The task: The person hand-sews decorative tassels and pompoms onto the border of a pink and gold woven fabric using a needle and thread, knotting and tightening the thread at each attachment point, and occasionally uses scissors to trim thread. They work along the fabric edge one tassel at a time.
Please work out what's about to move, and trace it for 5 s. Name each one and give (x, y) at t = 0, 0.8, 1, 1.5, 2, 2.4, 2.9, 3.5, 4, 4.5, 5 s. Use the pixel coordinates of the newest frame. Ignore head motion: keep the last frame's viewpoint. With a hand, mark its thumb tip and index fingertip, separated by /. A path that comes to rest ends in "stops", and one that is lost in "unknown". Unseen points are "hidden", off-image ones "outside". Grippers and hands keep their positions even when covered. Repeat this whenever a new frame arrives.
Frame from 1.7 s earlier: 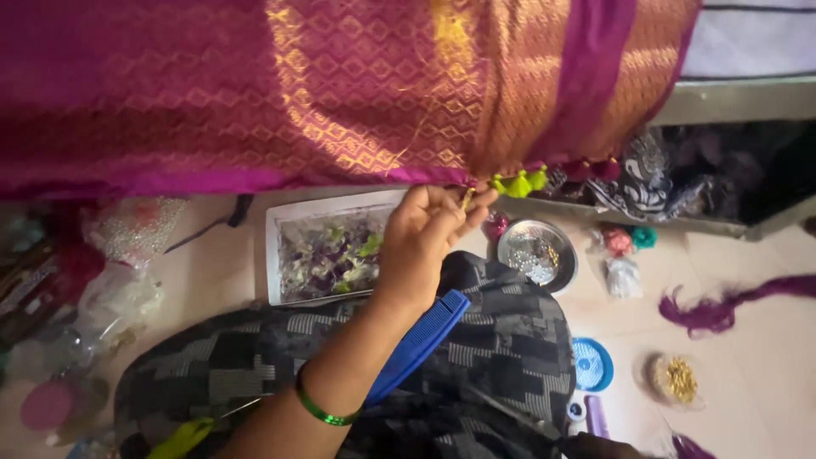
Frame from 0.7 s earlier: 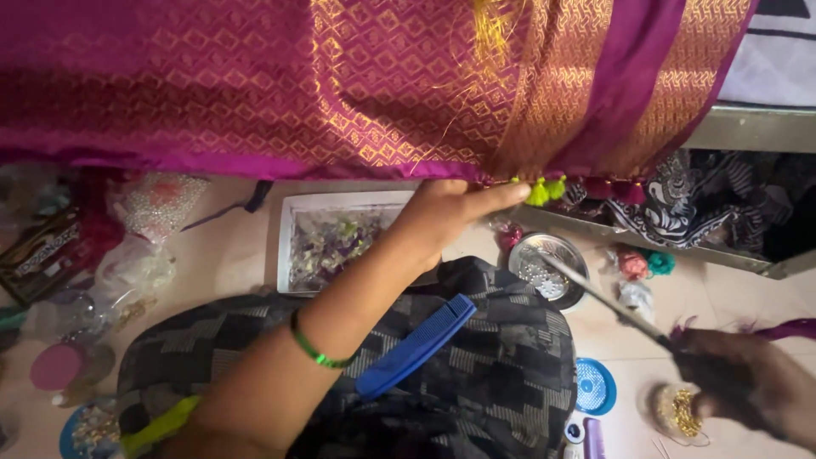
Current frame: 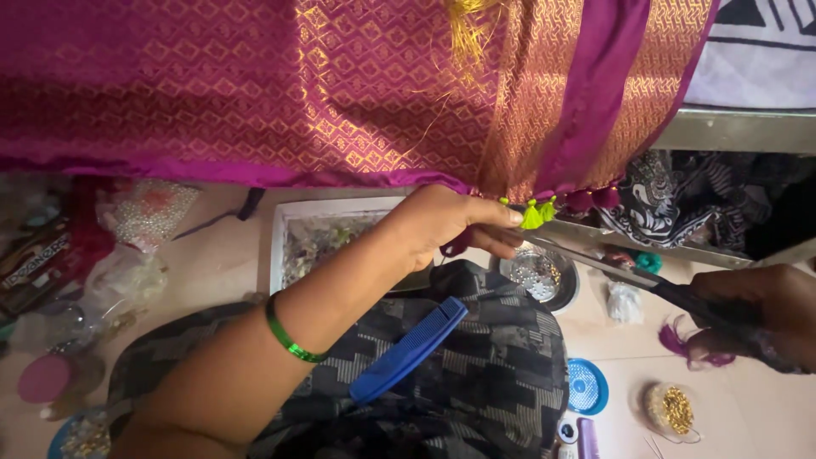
black-handled scissors: (660, 289) (588, 248) (560, 237) (538, 400) (439, 409) stops
pink and gold woven fabric: (370, 92) (351, 88) (351, 88) (351, 88) (351, 88) (355, 103) (350, 125) (347, 112) (346, 107) (338, 107) (334, 106)
magenta silk thread bundle: (455, 245) (454, 243) (451, 239) (411, 245) (410, 270) (421, 271) (436, 273) (458, 277) (442, 278) (455, 283) (460, 259)
left hand: (510, 215)/(514, 222) (459, 224)/(474, 227) (455, 223)/(469, 228) (407, 232)/(421, 234) (391, 245)/(411, 245) (481, 218)/(488, 216) (477, 228)/(487, 233) (450, 250)/(456, 239) (457, 235)/(470, 240) (475, 244)/(486, 235) (463, 230)/(479, 223)
right hand: (691, 356)/(700, 330) (621, 324)/(625, 267) (605, 306)/(610, 258) (599, 425)/(579, 393) (442, 282)/(422, 275) (490, 267)/(505, 233) (493, 261)/(496, 252) (484, 260)/(478, 251) (471, 251)/(475, 233) (505, 246)/(513, 227) (537, 212)/(535, 212)

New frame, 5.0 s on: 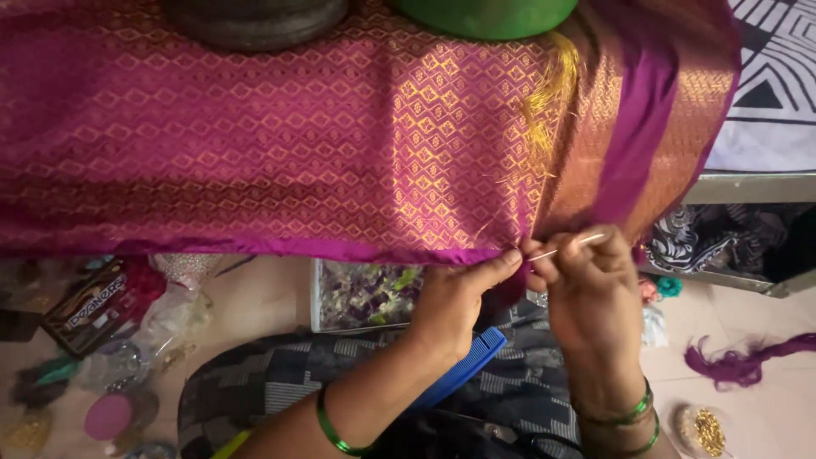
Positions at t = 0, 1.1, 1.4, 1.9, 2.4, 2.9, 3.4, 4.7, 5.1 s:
blue plastic comb: (464, 368) (464, 368) (464, 368) (464, 368) (494, 281) (564, 298) (564, 289) (462, 404) (462, 404)
pink and gold woven fabric: (395, 147) (403, 150) (401, 143) (388, 181) (380, 178) (401, 145) (397, 140) (400, 145) (397, 147)
magenta silk thread bundle: (507, 286) (492, 265) (497, 264) (505, 262) (514, 261) (492, 262) (503, 260) (508, 274) (505, 271)
thin metal needle: (565, 246) (468, 307) hidden hidden hidden hidden hidden hidden hidden
gold thread strand: hidden hidden hidden hidden hidden hidden hidden (537, 243) (517, 237)
left hand: (510, 258)/(524, 252) (486, 262)/(503, 265) (496, 261)/(501, 261) (516, 247)/(510, 236) (515, 235)/(516, 242) (500, 243)/(507, 256) (495, 249)/(499, 267) (505, 263)/(512, 269) (506, 268)/(509, 279)
right hand: (578, 241)/(577, 242) (487, 362)/(504, 316) (519, 245)/(503, 235) (505, 289)/(489, 295) (522, 306)/(514, 282) (590, 297)/(566, 274) (587, 293)/(569, 272) (546, 273)/(549, 262) (519, 303)/(504, 284)

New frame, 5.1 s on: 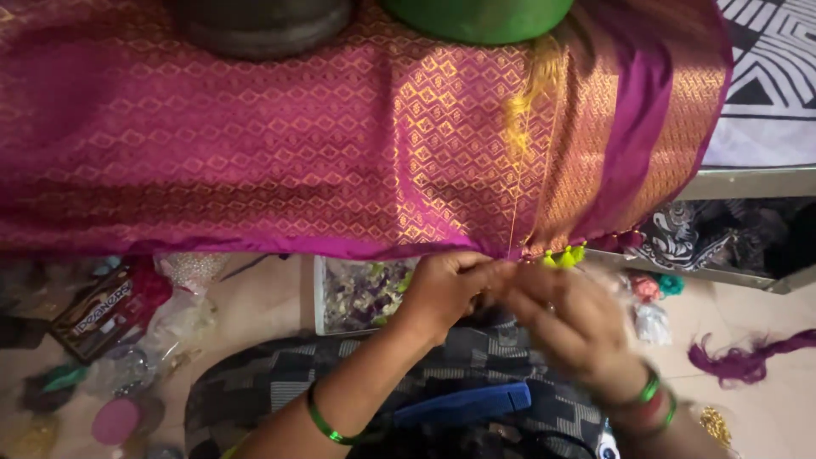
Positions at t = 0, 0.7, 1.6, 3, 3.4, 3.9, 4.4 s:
pink and gold woven fabric: (393, 150) (392, 147) (401, 149) (386, 135) (394, 149) (384, 141) (406, 142)
gold thread strand: (513, 236) (497, 300) (499, 282) hidden hidden (467, 248) hidden
left hand: (503, 267)/(506, 278) (485, 250)/(495, 253) (503, 257)/(510, 260) (491, 266)/(491, 261) (490, 269)/(482, 264) (484, 264)/(491, 258) (483, 258)/(493, 253)
right hand: (517, 301)/(501, 282) (798, 332)/(792, 345) (511, 312)/(513, 293) (505, 276)/(505, 255) (512, 285)/(481, 262) (503, 272)/(505, 255) (501, 243)/(487, 233)

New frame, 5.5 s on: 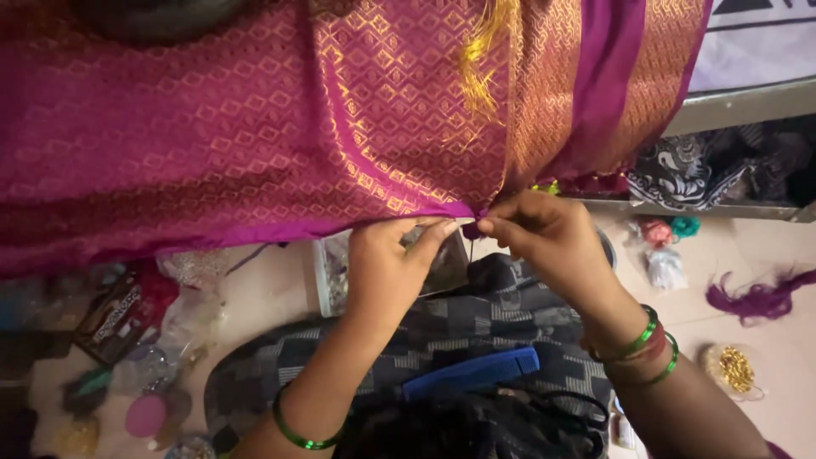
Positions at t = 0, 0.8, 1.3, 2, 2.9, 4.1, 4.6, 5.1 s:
magenta silk thread bundle: (473, 229) (470, 234) (481, 220) hidden (488, 220) (470, 229) (473, 233) (478, 238)
gold thread strand: (464, 221) (469, 224) hidden hidden (488, 235) (464, 223) (465, 219) (466, 215)
left hand: (451, 221)/(448, 212) (455, 223)/(455, 216) (488, 244)/(481, 238) (467, 243)/(465, 240) (496, 264)/(498, 248) (453, 224)/(442, 231) (472, 239)/(468, 232) (468, 237)/(468, 239)
right hand: (488, 226)/(488, 225) (486, 232)/(484, 228) (503, 239)/(499, 227) (490, 249)/(478, 221) (496, 250)/(491, 247) (513, 236)/(490, 222) (494, 219)/(490, 210) (490, 234)/(504, 186)

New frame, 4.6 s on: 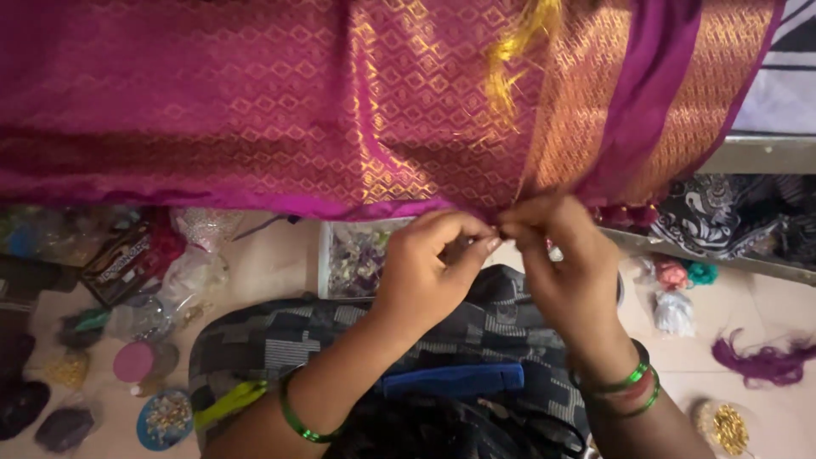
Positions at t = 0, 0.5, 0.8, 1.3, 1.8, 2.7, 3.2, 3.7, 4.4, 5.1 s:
pink and gold woven fabric: (395, 107) (391, 100) (389, 105) (384, 102) (390, 97) (384, 99) (380, 99) (389, 103) (383, 104) (375, 102)
magenta silk thread bundle: (492, 236) (497, 242) hidden hidden hidden (486, 220) (484, 224) (475, 247) (491, 254) hidden
gold thread strand: (485, 221) (487, 217) (492, 227) (499, 245) (506, 263) (501, 212) (490, 218) hidden hidden hidden
left hand: (490, 242)/(487, 235) (486, 239)/(486, 241) (482, 239)/(481, 238) (490, 250)/(482, 247) (503, 255)/(495, 248) (462, 227)/(459, 221) (467, 243)/(461, 236) (466, 277)/(458, 275) (493, 229)/(493, 231) (493, 226)/(486, 246)
right hand: (515, 224)/(513, 215) (510, 239)/(531, 191) (493, 240)/(504, 225) (515, 250)/(507, 235) (519, 258)/(520, 252) (540, 257)/(538, 245) (506, 237)/(513, 233) (518, 230)/(489, 222) (504, 258)/(493, 248) (480, 268)/(471, 276)

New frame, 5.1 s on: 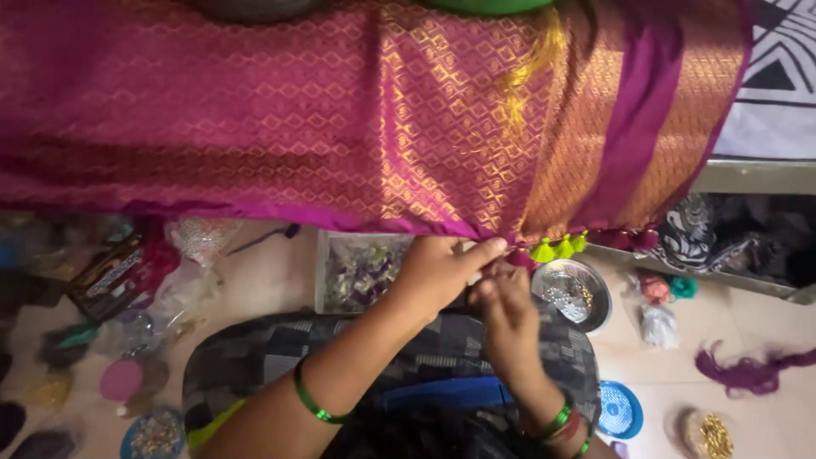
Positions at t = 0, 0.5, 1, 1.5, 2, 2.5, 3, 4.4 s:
pink and gold woven fabric: (390, 122) (412, 130) (391, 131) (396, 146) (398, 125) (407, 133) (413, 135) (368, 124)
gold thread strand: hidden hidden hidden (565, 194) (533, 216) (545, 285) (507, 287) hidden
left hand: (500, 244)/(492, 263) (502, 275)/(494, 265) (499, 258)/(504, 263) (512, 260)/(503, 263) (493, 249)/(501, 257) (497, 259)/(506, 266) (500, 258)/(511, 267) (482, 262)/(483, 249)
right hand: (485, 284)/(475, 293) (518, 236)/(507, 235) (508, 281)/(510, 284) (590, 132)/(594, 137) (555, 379)/(551, 377) (646, 351)/(639, 333) (512, 331)/(522, 279) (494, 239)/(484, 228)

